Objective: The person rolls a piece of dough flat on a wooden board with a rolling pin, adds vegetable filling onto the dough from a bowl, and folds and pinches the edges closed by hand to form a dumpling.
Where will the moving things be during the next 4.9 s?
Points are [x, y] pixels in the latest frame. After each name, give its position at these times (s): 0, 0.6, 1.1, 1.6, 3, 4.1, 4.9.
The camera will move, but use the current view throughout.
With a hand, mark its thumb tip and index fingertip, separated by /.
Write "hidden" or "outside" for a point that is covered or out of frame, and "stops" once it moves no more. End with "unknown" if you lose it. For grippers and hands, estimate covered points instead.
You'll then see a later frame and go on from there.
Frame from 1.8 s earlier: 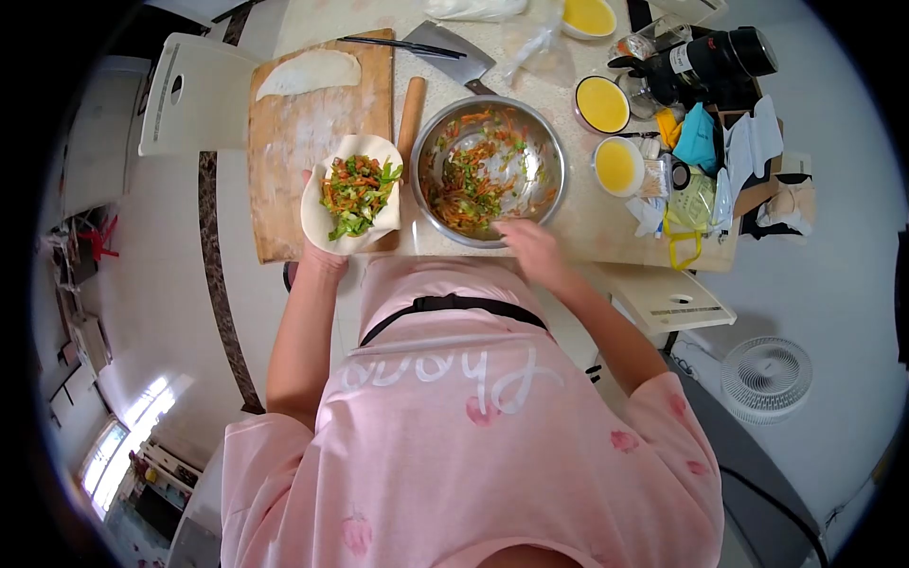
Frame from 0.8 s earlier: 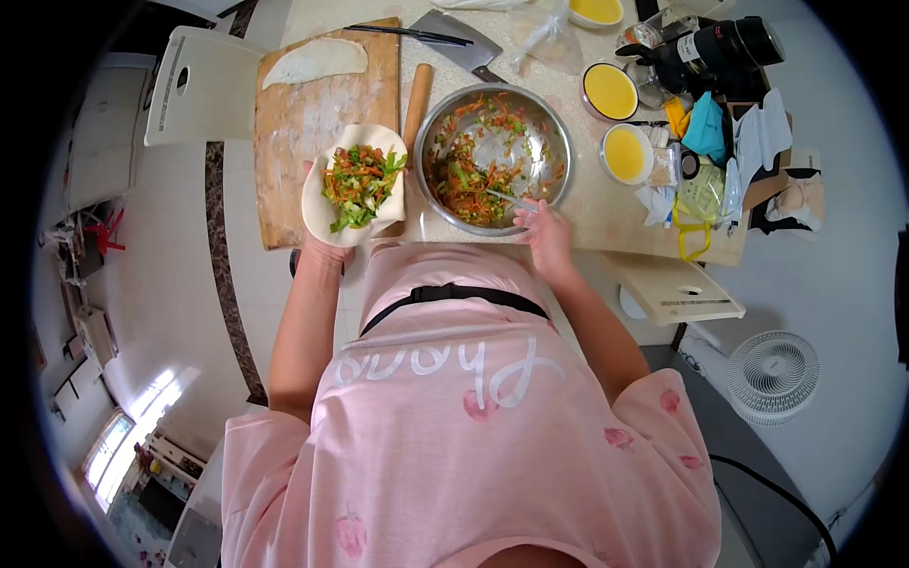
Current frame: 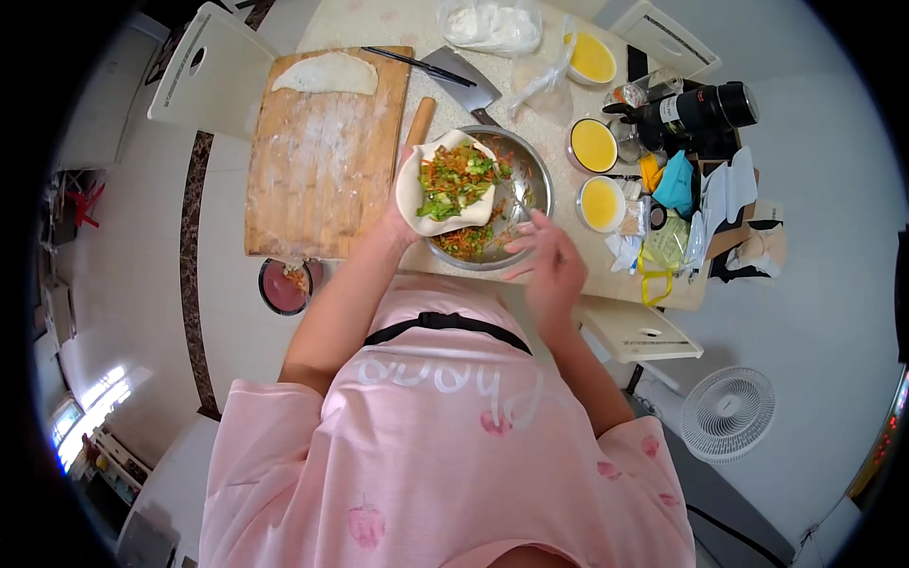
dough wrapper with vegetable filling: [449, 182] [464, 177] [425, 192] [367, 191] [475, 185] [462, 194] [476, 208]
metal spoon: [524, 207] [526, 212] [532, 226] [493, 248] [529, 231] [529, 231] hidden
left hand: [414, 143]/[472, 144] [425, 139]/[488, 138] [390, 150]/[447, 153] [329, 158]/[385, 153] [443, 140]/[499, 152] [435, 143]/[489, 164] [453, 141]/[510, 177]
right hand: [538, 234]/[534, 214] [517, 269]/[520, 246] [557, 248]/[550, 239] [520, 250]/[503, 249] [523, 272]/[524, 251] [528, 201]/[525, 194] [544, 177]/[497, 168]

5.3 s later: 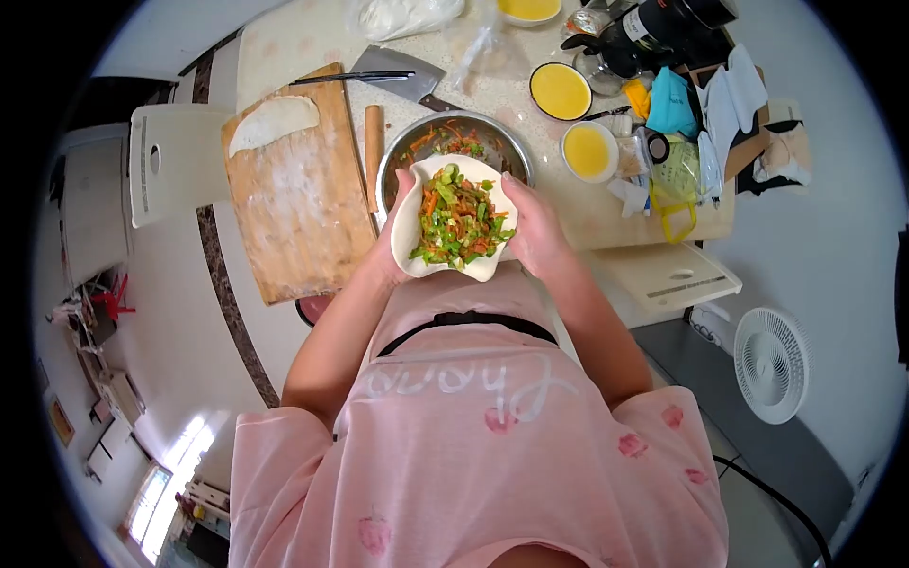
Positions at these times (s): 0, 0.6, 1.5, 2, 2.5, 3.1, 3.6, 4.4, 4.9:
dough wrapper with vegetable filling: [454, 216] [464, 205] [468, 200] [455, 193] [476, 195] [449, 212] [433, 226] [470, 195] [494, 189]
left hand: [398, 165]/[473, 174] [376, 176]/[459, 155] [370, 191]/[453, 174] [357, 184]/[440, 166] [386, 166]/[463, 164] [393, 198]/[416, 188] [390, 229]/[428, 216] [430, 242]/[407, 172] [495, 268]/[497, 192]
right hand: [505, 176]/[475, 175] [499, 119]/[429, 154] [509, 143]/[464, 164] [468, 125]/[421, 147] [495, 148]/[454, 155] [487, 160]/[435, 161] [484, 176]/[433, 167] [516, 149]/[463, 144] [517, 144]/[469, 141]

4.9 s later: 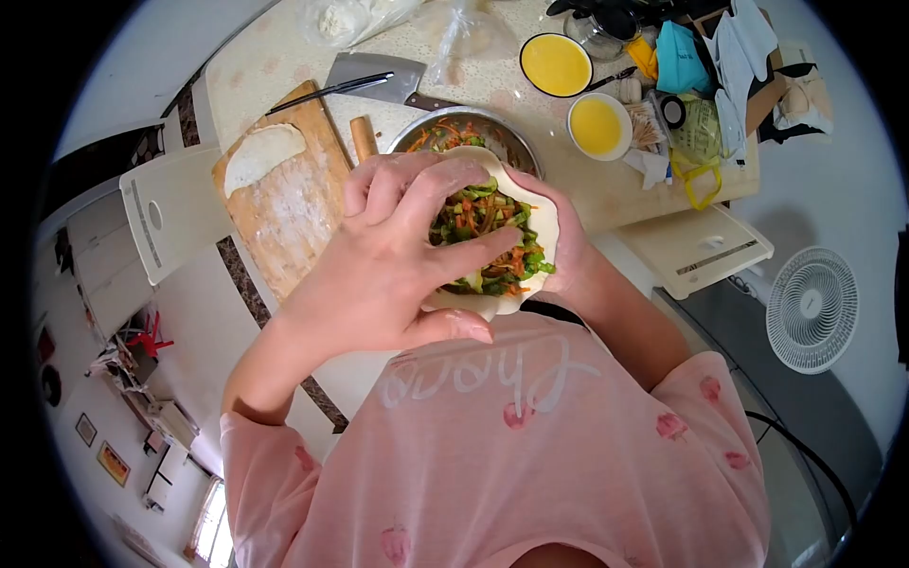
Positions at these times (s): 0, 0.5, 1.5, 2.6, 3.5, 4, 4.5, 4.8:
dough wrapper with vegetable filling: [490, 233] [474, 252] [481, 266] [474, 273] [472, 275] [456, 293] [450, 299] [446, 300]
left hand: [498, 341]/[493, 240] [435, 342]/[440, 252] [406, 289]/[434, 265] [398, 291]/[395, 228] [394, 262]/[384, 223] [396, 318]/[390, 235] [393, 305]/[387, 267] [384, 294]/[374, 264]
right hand: [511, 163]/[454, 170] [512, 175]/[446, 186] [525, 191]/[462, 197] [529, 199]/[461, 205] [524, 199]/[450, 205] [513, 211]/[422, 219] [490, 219]/[406, 233] [479, 219]/[397, 234]

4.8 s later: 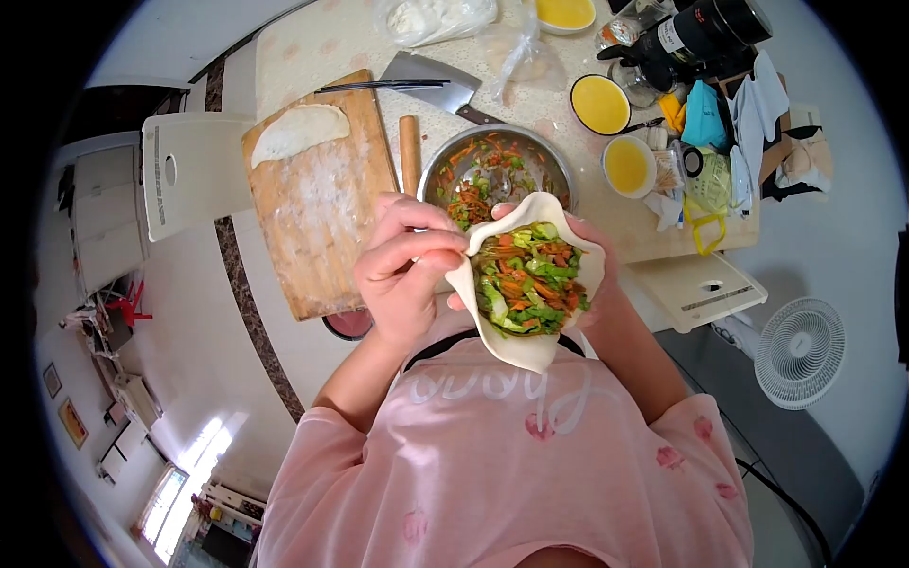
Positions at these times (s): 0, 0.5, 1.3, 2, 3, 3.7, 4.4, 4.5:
dough wrapper with vegetable filling: [527, 278] [521, 287] [515, 293] [521, 293] [513, 301] [517, 297] [519, 287] [517, 284]
left hand: [466, 263]/[463, 231] [466, 311]/[477, 242] [478, 339]/[486, 230] [475, 299]/[472, 258] [469, 306]/[464, 280] [488, 332]/[502, 241] [480, 272]/[477, 252] [477, 261]/[474, 245]
right hand: [568, 210]/[484, 211] [571, 210]/[479, 202] [552, 205]/[468, 200] [543, 206]/[454, 215] [516, 213]/[437, 213] [531, 222]/[468, 207] [523, 206]/[461, 217] [523, 208]/[467, 220]

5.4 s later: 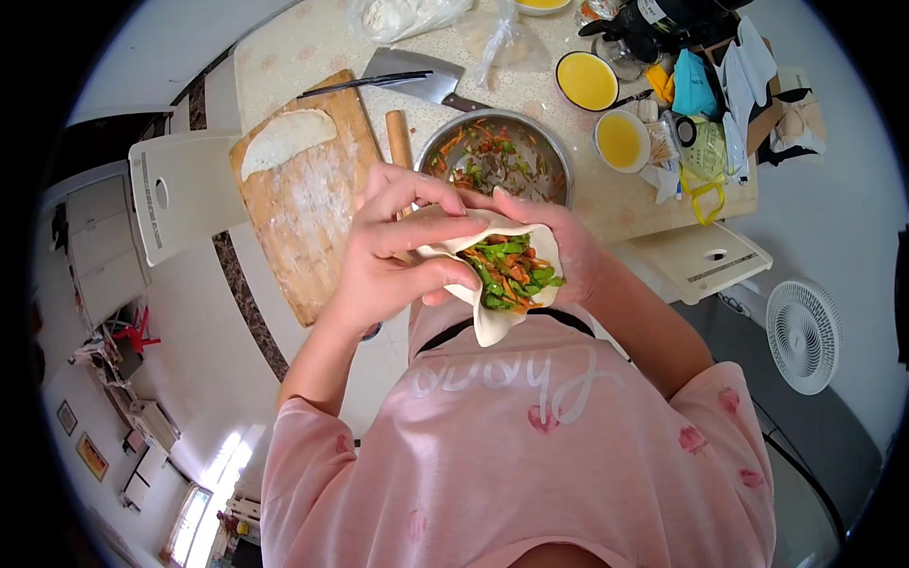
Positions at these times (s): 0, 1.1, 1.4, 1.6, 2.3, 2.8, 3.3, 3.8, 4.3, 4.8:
dough wrapper with vegetable filling: [498, 270] [496, 264] [503, 277] [497, 305] [499, 318] [461, 305] [488, 302] [566, 298] [604, 291] [581, 269]
left hand: [471, 281]/[479, 227] [414, 162]/[502, 178] [391, 192]/[499, 189] [349, 206]/[500, 214] [421, 215]/[543, 215] [367, 242]/[480, 217] [375, 239]/[489, 196] [408, 227]/[548, 166] [466, 219]/[583, 162] [456, 230]/[560, 160]
right hand: [496, 188]/[436, 203] [458, 161]/[429, 245] [469, 133]/[433, 236] [496, 148]/[423, 270] [462, 198]/[495, 269] [555, 295]/[530, 190] [573, 314]/[550, 236] [649, 343]/[626, 285] [672, 330]/[666, 309] [678, 279]/[679, 171]

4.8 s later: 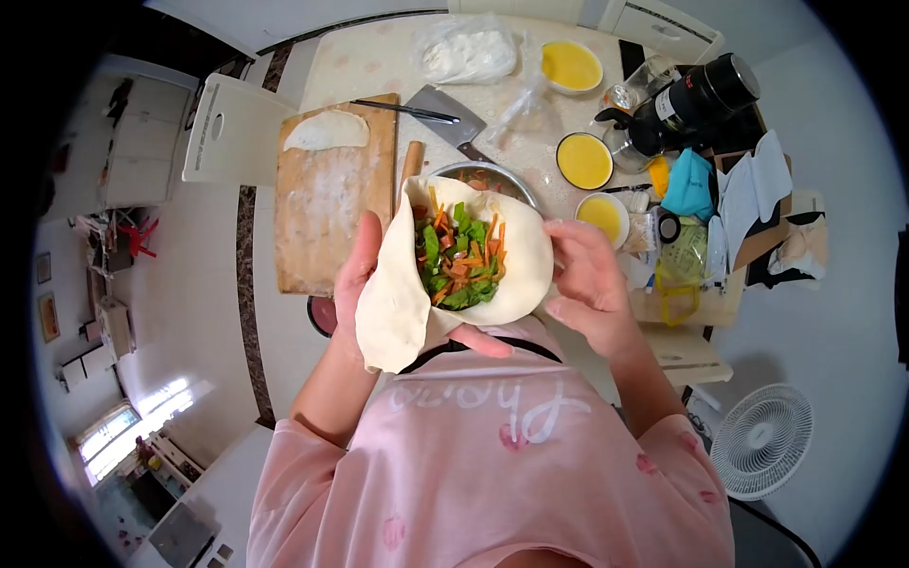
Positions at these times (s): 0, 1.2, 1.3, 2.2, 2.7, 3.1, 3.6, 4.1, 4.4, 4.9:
dough wrapper with vegetable filling: [450, 267] [459, 273] [459, 278] [468, 279] [449, 305] [447, 313] [442, 321] [435, 322] [434, 313] [431, 325]
left hand: [364, 205]/[461, 188] [399, 203]/[475, 238] [386, 204]/[473, 240] [409, 296]/[453, 201] [408, 309]/[436, 268] [406, 312]/[418, 275] [396, 326]/[413, 275] [392, 337]/[420, 287] [383, 320]/[402, 296] [387, 323]/[377, 293]
right hand: [545, 308]/[554, 210] [550, 205]/[469, 192] [585, 185]/[469, 163] [523, 217]/[433, 201] [484, 246]/[408, 234] [485, 257]/[404, 232] [471, 272]/[407, 233] [462, 272]/[387, 238] [465, 261]/[395, 227] [453, 271]/[381, 237]

